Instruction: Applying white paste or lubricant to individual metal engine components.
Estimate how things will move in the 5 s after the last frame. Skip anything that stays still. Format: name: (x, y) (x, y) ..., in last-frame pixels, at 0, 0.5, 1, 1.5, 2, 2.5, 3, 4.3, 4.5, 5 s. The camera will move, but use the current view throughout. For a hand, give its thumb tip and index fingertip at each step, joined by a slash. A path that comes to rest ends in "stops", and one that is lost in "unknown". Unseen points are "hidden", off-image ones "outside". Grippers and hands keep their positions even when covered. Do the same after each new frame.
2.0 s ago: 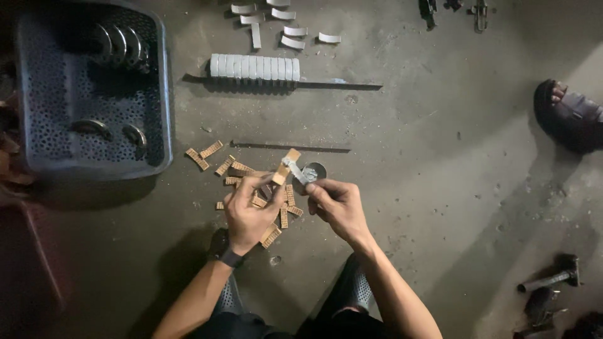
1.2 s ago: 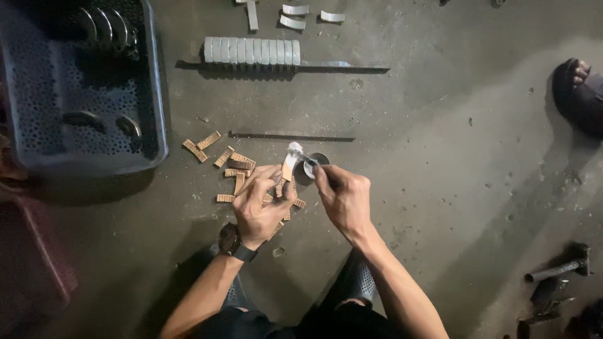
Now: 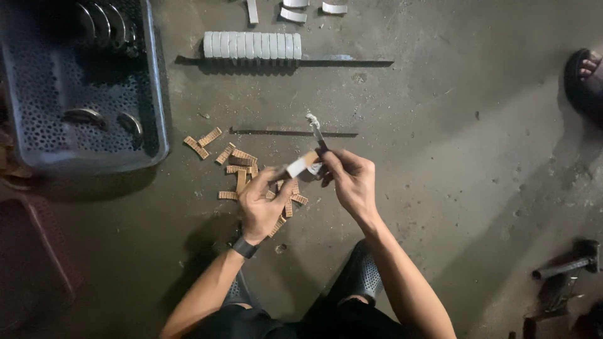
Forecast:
small metal spatula: (318, 136) (310, 156) (310, 159) (335, 146) (337, 150) (332, 137) (299, 139) (310, 147) (314, 147) (308, 147)
curved tan lining segment: (302, 164) (285, 153) (293, 160) (281, 153) outside outside stops
curved tan lining segment: hidden hidden hidden hidden hidden hidden hidden (225, 142) (268, 132) (283, 139)
left hand: (291, 182)/(283, 168) (282, 172)/(270, 168) (295, 179)/(281, 176) (276, 169)/(268, 161) outside (293, 11)/(290, 15) (229, 155)/(226, 155) (239, 160)/(235, 149) (261, 151)/(252, 141) (282, 164)/(267, 157)
right hand: (325, 157)/(319, 159) (324, 167)/(319, 168) (318, 169)/(317, 169) (344, 161)/(338, 162) (344, 161)/(339, 167) (341, 152)/(338, 157) (307, 154)/(308, 146) (320, 161)/(323, 152) (324, 161)/(317, 166) (321, 157)/(317, 159)

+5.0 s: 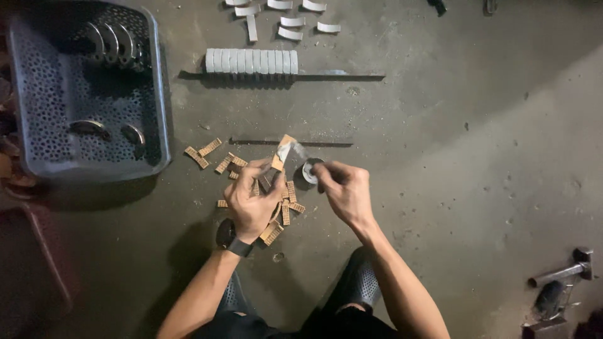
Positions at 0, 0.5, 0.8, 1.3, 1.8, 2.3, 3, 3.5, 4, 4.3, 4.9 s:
small metal spatula: (306, 159) (306, 157) (341, 139) (306, 147) (305, 169) (303, 173) (330, 148) (328, 168) (327, 144) (313, 150) (310, 161)
curved tan lining segment: (283, 153) (289, 162) (291, 158) (299, 178) (292, 161) (291, 159) (277, 135) outside hidden hidden hidden
left hand: (282, 175)/(268, 169) (292, 181)/(277, 179) (281, 173)/(275, 161) (288, 179)/(290, 164) (287, 180)/(278, 170) (288, 177)/(276, 174) (270, 148)/(263, 141) outside (298, 74)/(297, 72) (262, 176)/(263, 165) (248, 194)/(246, 189)
right hand: (319, 169)/(314, 170) (317, 168)/(315, 166) (346, 156)/(341, 156) (312, 169)/(310, 160) (316, 178)/(310, 182) (315, 182)/(312, 181) (341, 165)/(337, 167) (339, 178)/(340, 175) (332, 155)/(334, 153) (319, 160)/(323, 156) (318, 173)/(321, 166)

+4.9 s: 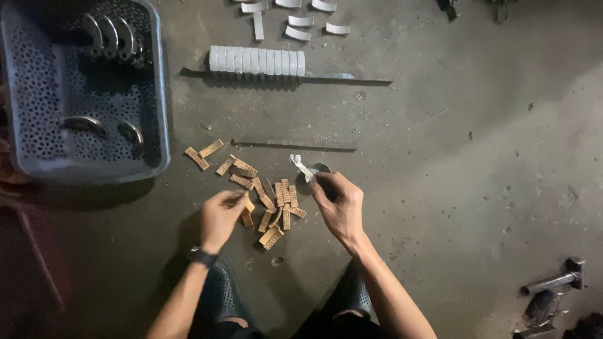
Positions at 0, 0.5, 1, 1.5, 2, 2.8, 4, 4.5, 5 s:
small metal spatula: (306, 171) (317, 166) (300, 179) (305, 175) (352, 148) (306, 166) (331, 178) (321, 164) (345, 149)
curved tan lining segment: (248, 202) (280, 189) (316, 177) (313, 175) (310, 172) (321, 205) (312, 164) (323, 163) (371, 25)
left hand: (243, 199)/(241, 194) (265, 174)/(268, 169) (293, 190)/(281, 183) (293, 189)/(281, 184) (287, 186)/(280, 175) (297, 191)/(307, 183) (291, 183)/(279, 178) (300, 187)/(286, 183) (296, 81)/(287, 74)
right hand: (313, 184)/(317, 176) (327, 184)/(320, 189) (313, 191)/(306, 198) (319, 187)/(317, 185) (358, 168)/(351, 167) (315, 186)/(312, 174) (332, 183)/(328, 181) (332, 174)/(330, 173) (353, 160)/(347, 167)

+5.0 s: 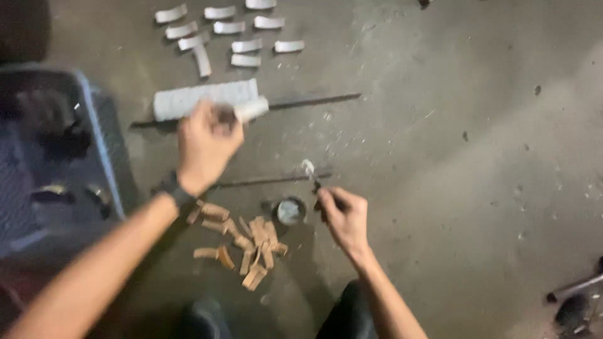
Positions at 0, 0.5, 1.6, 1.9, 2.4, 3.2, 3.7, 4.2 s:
small metal spatula: (314, 179) (329, 169) (263, 205) (272, 200) (267, 197) (262, 218) (268, 221) (309, 183)
curved tan lining segment: (251, 109) (293, 25) (309, 18) stops
curved tan lining segment: (225, 257) (225, 257) (225, 257) (232, 239) (254, 239) (241, 223) (238, 234) (242, 239)
left hand: (243, 119)/(232, 113) (272, 22)/(270, 11) (228, 247)/(232, 234) (233, 247)/(233, 233) (256, 245)/(250, 231) (250, 233)/(232, 226) (252, 238)/(233, 239) (246, 237)/(236, 228)
right hand: (322, 192)/(318, 198) (334, 182)/(328, 185) (277, 220)/(276, 212) (283, 218)/(280, 210) (270, 220)/(268, 210) (274, 229)/(271, 235) (278, 233)/(280, 227) (316, 201)/(312, 197)

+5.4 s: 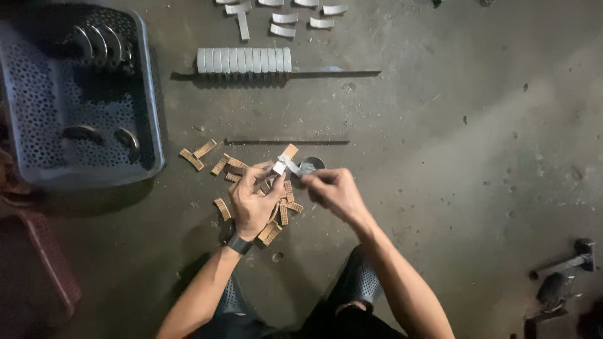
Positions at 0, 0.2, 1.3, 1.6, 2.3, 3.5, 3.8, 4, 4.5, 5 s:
small metal spatula: (295, 169) (309, 157) (309, 152) (312, 146) (297, 142) (315, 132) (296, 160) (300, 155) (302, 155) (330, 143)
curved tan lining segment: (285, 159) (280, 157) (221, 16) (208, 13) (220, 16) stops
curved tan lining segment: hidden hidden (262, 222) (262, 222) (262, 222) (291, 158) (290, 149) (283, 149) (287, 155) (285, 157)
left hand: (282, 177)/(271, 169) (280, 176)/(267, 172) (211, 30)/(205, 25) (187, 14)/(187, 6) (263, 208)/(250, 195) (283, 177)/(272, 164) (285, 169)/(271, 162) (279, 171)/(267, 167) (288, 176)/(272, 174) (273, 170)/(268, 158)
right hand: (308, 178)/(304, 184) (320, 170)/(318, 171) (316, 163)/(313, 165) (319, 154)/(315, 156) (305, 157)/(308, 148) (320, 151)/(315, 147) (308, 173)/(302, 176) (313, 166)/(311, 171) (314, 167)/(312, 164) (337, 158)/(332, 159)

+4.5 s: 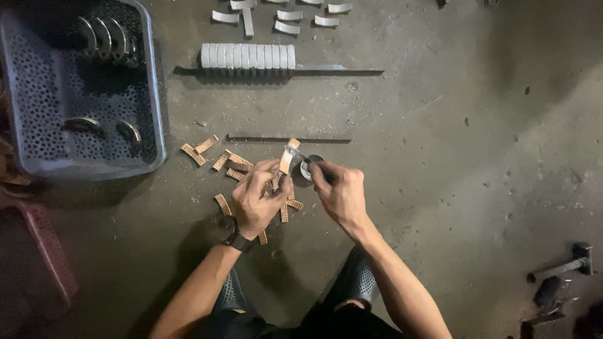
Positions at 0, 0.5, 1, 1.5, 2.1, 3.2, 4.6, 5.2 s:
small metal spatula: (302, 156) (331, 145) (308, 137) (310, 156) (301, 169) (302, 155) (313, 165) (346, 153)
curved tan lining segment: (288, 156) (286, 159) (297, 171) (284, 154) (284, 148) (193, 18) hidden hidden
pile of tan ribbed segments: (264, 188) (264, 188) (264, 188) (264, 188) (264, 188) (264, 188) (249, 177) (243, 181)
left hand: (289, 178)/(273, 175) (274, 172)/(269, 159) (288, 179)/(283, 153) (281, 173)/(271, 163) (279, 168)/(268, 165) (189, 34)/(180, 32) (291, 206)/(293, 201) (283, 207)/(280, 181)
right hand: (315, 168)/(313, 166) (338, 160)/(332, 160) (309, 162)/(309, 154) (321, 169)/(316, 174) (316, 173)/(313, 174) (313, 166)/(310, 170) (321, 179)/(318, 177) (346, 164)/(340, 163)

